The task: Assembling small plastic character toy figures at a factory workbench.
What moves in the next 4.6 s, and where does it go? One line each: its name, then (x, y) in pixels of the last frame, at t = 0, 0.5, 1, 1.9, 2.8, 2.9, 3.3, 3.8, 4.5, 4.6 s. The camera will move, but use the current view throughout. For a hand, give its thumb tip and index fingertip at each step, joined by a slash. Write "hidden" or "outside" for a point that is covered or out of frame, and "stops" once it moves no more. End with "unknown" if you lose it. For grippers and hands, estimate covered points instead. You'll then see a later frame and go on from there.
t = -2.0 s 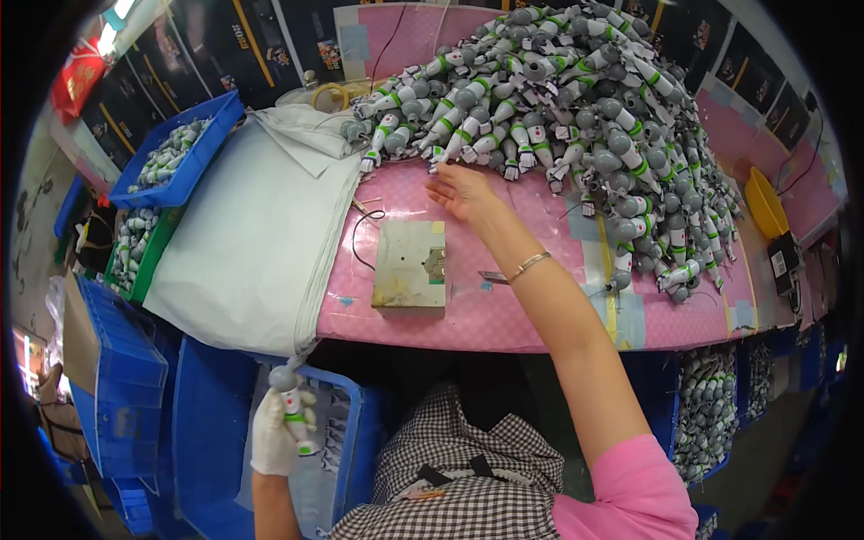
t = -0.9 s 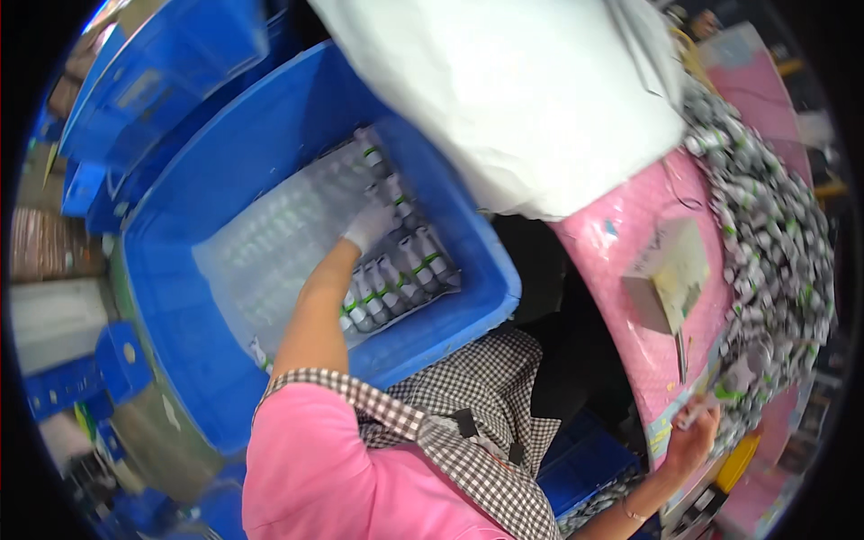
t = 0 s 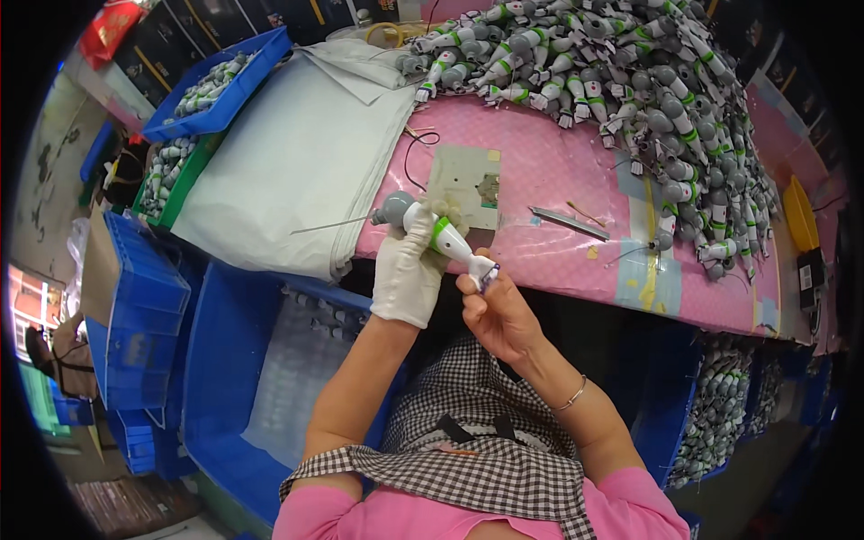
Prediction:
white, green and gray toy arm: (435, 234) (437, 262) (475, 317) (456, 240) (292, 365) (316, 357) (326, 336) hidden hidden hidden
white, green and gray toy arm: hidden hidden hidden hidden hidden (591, 122) (586, 163) (405, 244) (452, 278) (453, 287)
left hand: (414, 208)/(428, 201) (387, 220)/(449, 223) (460, 271)/(496, 288) (452, 209)/(470, 217) (312, 369)/(309, 356) (333, 370)/(333, 365) (342, 342)/(345, 335) (372, 238)/(400, 230) (416, 232)/(470, 243) (420, 239)/(476, 252)
right hand: (495, 286)/(469, 250) (501, 265)/(485, 250) (537, 206)/(522, 200) (500, 191)/(499, 208) (576, 94)/(571, 106) (614, 124)/(606, 136) (637, 181)/(623, 198) (443, 306)/(434, 293) (512, 268)/(500, 251) (523, 238)/(512, 230)

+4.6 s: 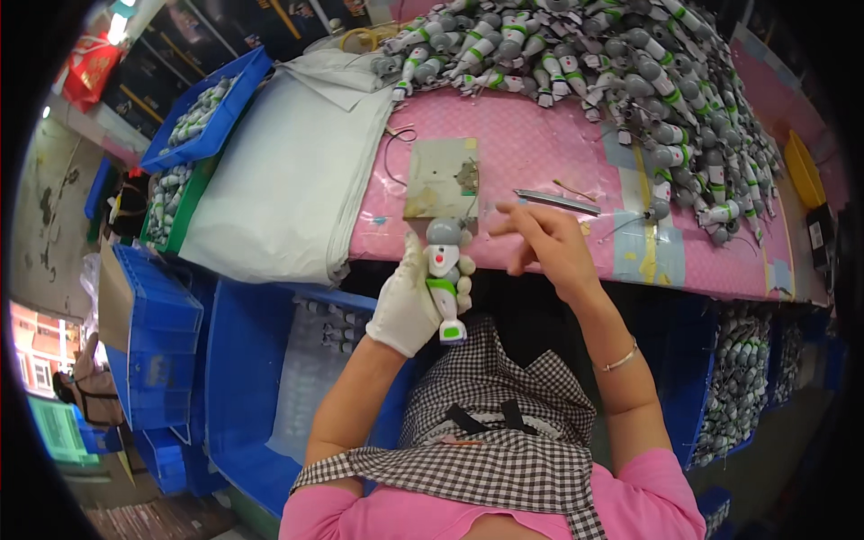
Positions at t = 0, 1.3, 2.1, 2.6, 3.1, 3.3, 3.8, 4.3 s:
white, green and gray toy arm: (443, 278) (441, 242) (347, 430) (386, 421) (384, 423) (387, 423) hidden hidden
white, green and gray toy arm: hidden hidden hidden hidden hidden (731, 119) (396, 264) (406, 231)
left hand: (405, 234)/(463, 240) (437, 207)/(453, 211) (359, 422)/(353, 414) (391, 430)/(391, 429) (389, 429)/(388, 429) (392, 429)/(391, 429) (345, 319)/(355, 307) (364, 211)/(388, 191)
right hand: (508, 222)/(498, 215) (481, 181)/(489, 194) (720, 93)/(724, 70) (691, 53)/(703, 51) unknown

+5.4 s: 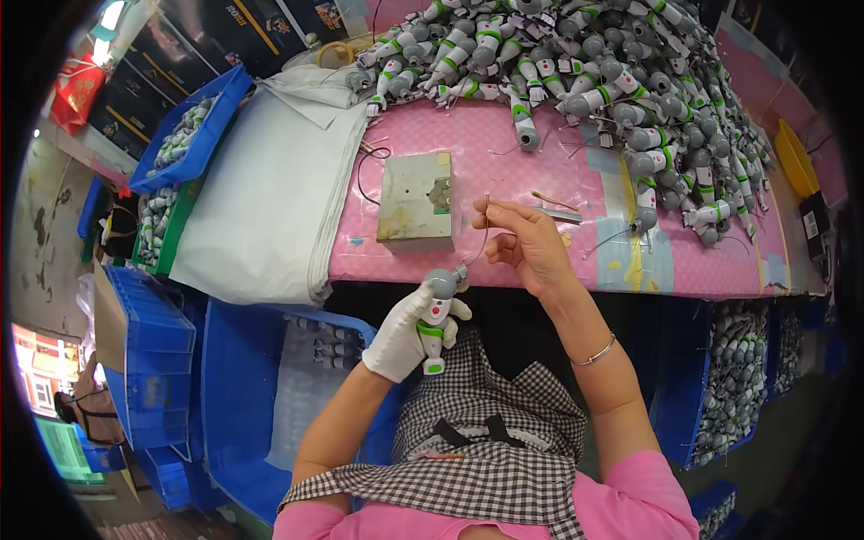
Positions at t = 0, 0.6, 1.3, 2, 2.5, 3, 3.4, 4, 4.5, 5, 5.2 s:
white, green and gray toy arm: (435, 321) (412, 255) (322, 320) (366, 455) (359, 452) hidden hidden hidden hidden hidden hidden
white, green and gray toy arm: (522, 120) (522, 120) (522, 120) (542, 42) (472, 163) (356, 284) (371, 272) (354, 242) (385, 214) stops
small wooden cotton swab: (553, 200) (553, 200) (553, 200) (553, 200) (553, 200) (553, 200) (553, 200) (553, 200) (425, 211) (405, 217) (401, 213)
left hand: (425, 279)/(461, 287) (410, 223)/(431, 224) (319, 303)/(340, 293) (380, 459)/(384, 457) (353, 432)/(355, 429) (321, 271)/(339, 258) (335, 268)/(358, 246) (332, 237)/(342, 217) (365, 216)/(361, 204) (370, 218)/(369, 209) (368, 220)/(369, 210)
right hand: (495, 209)/(479, 206) (462, 195)/(463, 211) (536, 125)/(526, 114) (530, 57)/(529, 55) (471, 204)/(463, 157) (427, 287)/(412, 279) (426, 305)/(396, 284) (515, 238)/(516, 216) (442, 212)/(438, 203) (408, 229)/(407, 217) (409, 224)/(408, 215)

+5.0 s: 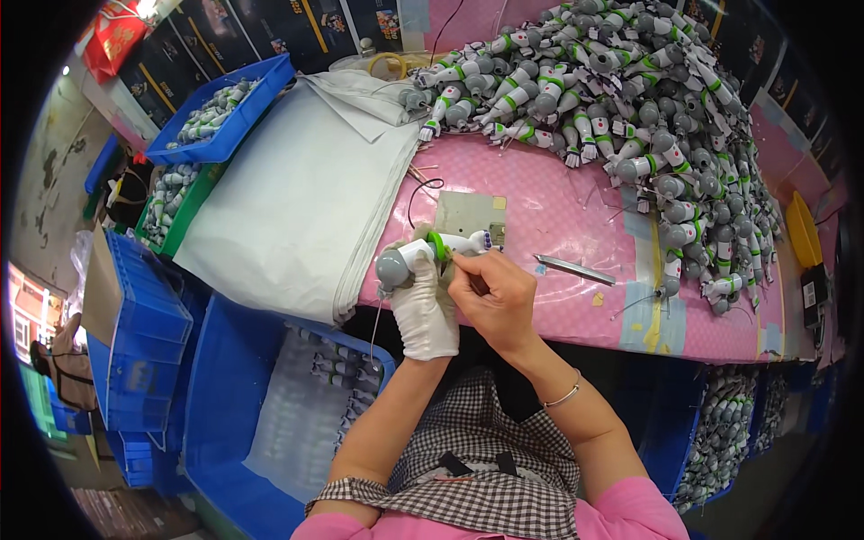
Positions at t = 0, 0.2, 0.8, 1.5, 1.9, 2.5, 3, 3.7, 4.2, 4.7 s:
white, green and gray toy arm: (431, 248) (429, 250) (404, 259) (416, 304) (420, 322) (478, 355) (458, 300) (444, 307) (307, 466) (358, 479)
white, green and gray toy arm: (527, 135) (527, 135) (527, 135) (527, 135) (527, 135) (527, 135) (527, 135) (527, 135) (546, 123) (605, 126)
small wooden cotton swab: (455, 256) (452, 253) (552, 259) (536, 262) (560, 262) hidden hidden hidden hidden hidden
left hand: (420, 252)/(414, 240) (418, 254)/(414, 241) (371, 261)/(383, 227) (362, 266)/(439, 252) (360, 275)/(455, 280) (483, 332)/(493, 335) (454, 265)/(471, 274) (430, 278)/(453, 286) (321, 447)/(311, 442) (369, 490)/(372, 489)
right hand: (457, 270)/(459, 258) (458, 265)/(460, 256) (549, 267)/(545, 259) (541, 268)/(539, 262) (549, 259)/(547, 257) (546, 248)/(529, 245) (509, 240)/(518, 261) (525, 193)/(521, 212) (575, 129)/(569, 108) (634, 119)/(628, 108)

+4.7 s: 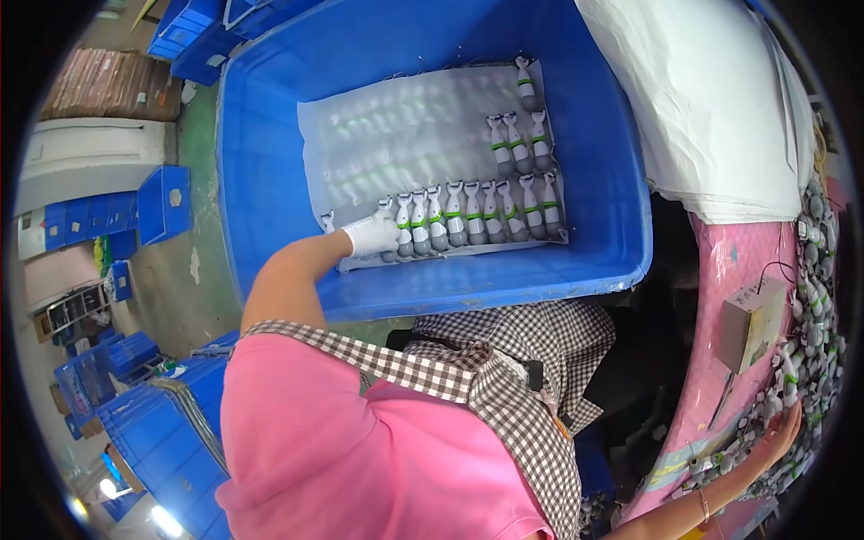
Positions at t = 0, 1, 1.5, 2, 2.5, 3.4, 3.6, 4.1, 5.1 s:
white, green and gray toy arm: (790, 381) (771, 335) (766, 361) (700, 373) (732, 368) (712, 321) (616, 238) (355, 243) hidden
white, green and gray toy arm: hidden hidden hidden hidden hidden hidden hidden (780, 390) (781, 361)
left hand: (383, 249)/(386, 250) (782, 290)/(780, 273) (790, 304)/(780, 316) (732, 318)/(712, 348) (740, 364)/(731, 350) (737, 313)/(716, 296) (653, 230)/(631, 206) (359, 256)/(361, 256) (764, 368)/(805, 330)
right hand: (792, 411)/(797, 401) (726, 381)/(727, 333) (694, 373)/(721, 368) (750, 388)/(755, 369) (746, 353)/(744, 350) (758, 405)/(756, 400) (771, 403)/(766, 399) (781, 399)/(781, 380) (790, 420)/(786, 357)

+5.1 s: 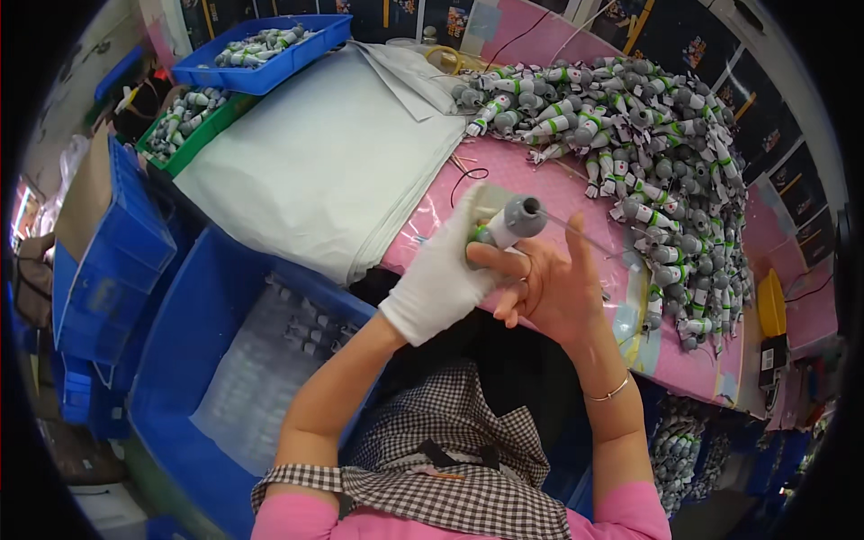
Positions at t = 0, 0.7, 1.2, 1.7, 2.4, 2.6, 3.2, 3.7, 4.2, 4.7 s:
white, green and gray toy arm: (497, 232) (469, 240) (468, 266) (483, 337) (489, 280) (483, 277) (326, 337) (276, 485) (294, 469) hidden
white, green and gray toy arm: hidden (655, 216) (655, 216) (655, 216) (655, 216) (655, 216) (655, 216) (598, 239) (527, 267) (451, 294)
left hand: (498, 255)/(479, 193) (447, 216)/(466, 200) (435, 224)/(483, 228) (482, 299)/(501, 316) (488, 244)/(505, 255) (492, 246)/(502, 253) (325, 305)/(342, 300) (287, 492)/(288, 488) (304, 478)/(305, 477) (432, 274)/(440, 260)
right hand: (588, 210)/(496, 225) (500, 320)/(492, 271) (506, 321)/(509, 297) (569, 251)/(553, 241) (531, 240)/(524, 254) (529, 240)/(523, 255) (621, 214)/(623, 209) (656, 195)/(660, 177) (688, 181)/(700, 167) (477, 271)/(439, 277)

